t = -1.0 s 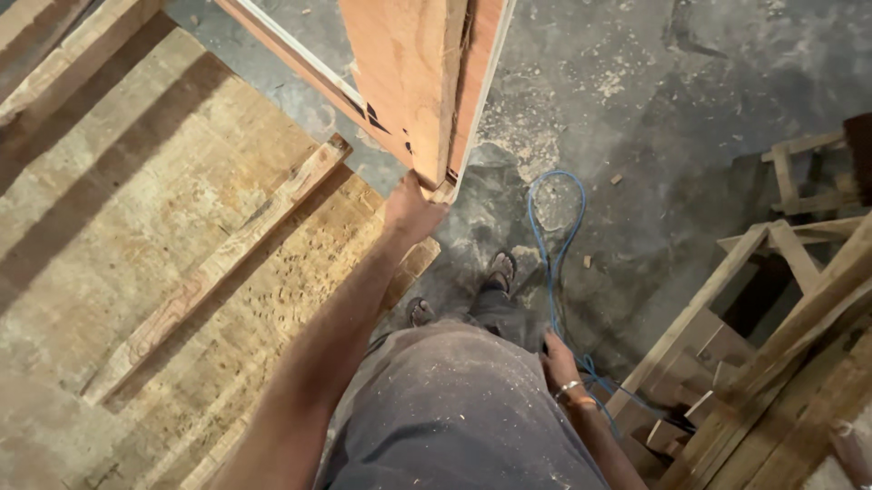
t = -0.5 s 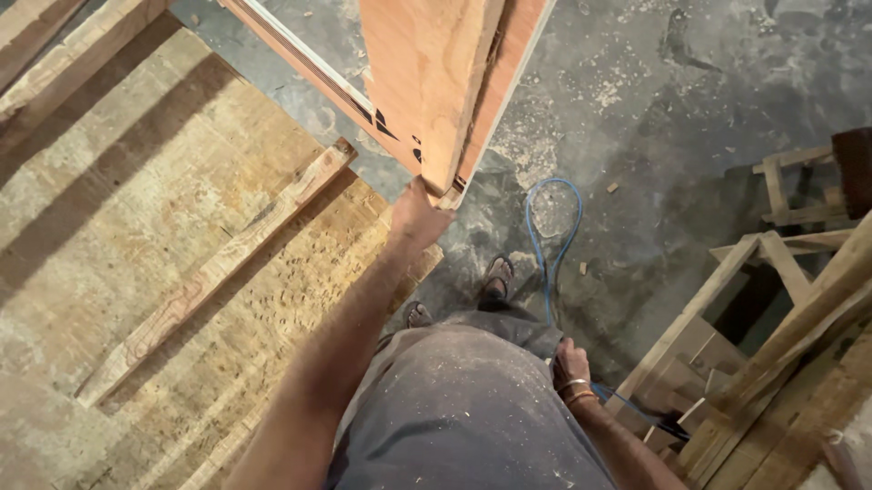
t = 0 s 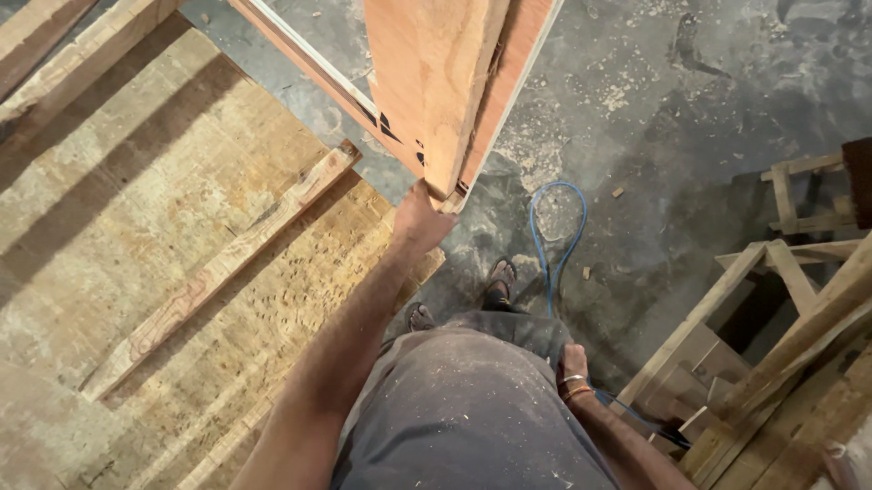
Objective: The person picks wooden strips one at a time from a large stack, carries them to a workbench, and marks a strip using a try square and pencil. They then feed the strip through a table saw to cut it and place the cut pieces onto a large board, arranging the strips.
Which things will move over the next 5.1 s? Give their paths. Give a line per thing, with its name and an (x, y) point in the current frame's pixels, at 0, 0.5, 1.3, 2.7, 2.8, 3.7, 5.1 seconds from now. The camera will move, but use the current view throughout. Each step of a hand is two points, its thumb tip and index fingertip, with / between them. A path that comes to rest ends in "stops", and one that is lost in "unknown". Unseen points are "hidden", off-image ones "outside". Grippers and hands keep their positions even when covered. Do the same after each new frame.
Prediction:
short wooden strip: (461, 93) (461, 99) (461, 99) (281, 123) (286, 123) (324, 117) (326, 114)
left hand: (454, 214)/(432, 192) (454, 215)/(431, 191) (453, 212)/(433, 190) (438, 229)/(412, 202) (439, 228)/(415, 200) stops
right hand: (553, 335)/(555, 335) (549, 351)/(554, 356) (581, 392)/(587, 388) (439, 217)/(437, 205) (439, 216)/(437, 206) (443, 208)/(445, 195) (437, 217)/(437, 207)

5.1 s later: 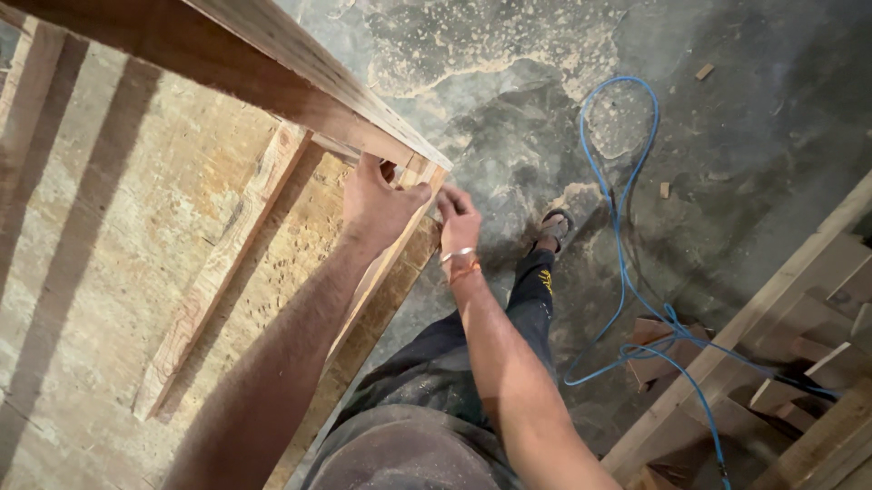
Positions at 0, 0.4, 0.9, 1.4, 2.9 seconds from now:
short wooden strip: (238, 76) (231, 72) (236, 72) outside (285, 346)
small blue marking pencil: (444, 195) (449, 189) (438, 205) (515, 219) (379, 253)
left hand: (426, 183)/(397, 151) (428, 185)/(397, 153) (429, 184)/(395, 153) (418, 142)/(397, 125) (225, 434)/(251, 402)
right hand: (430, 174)/(427, 162) (447, 167)/(446, 159) (426, 183)/(421, 177) (524, 198)/(523, 197) (336, 276)/(318, 244)

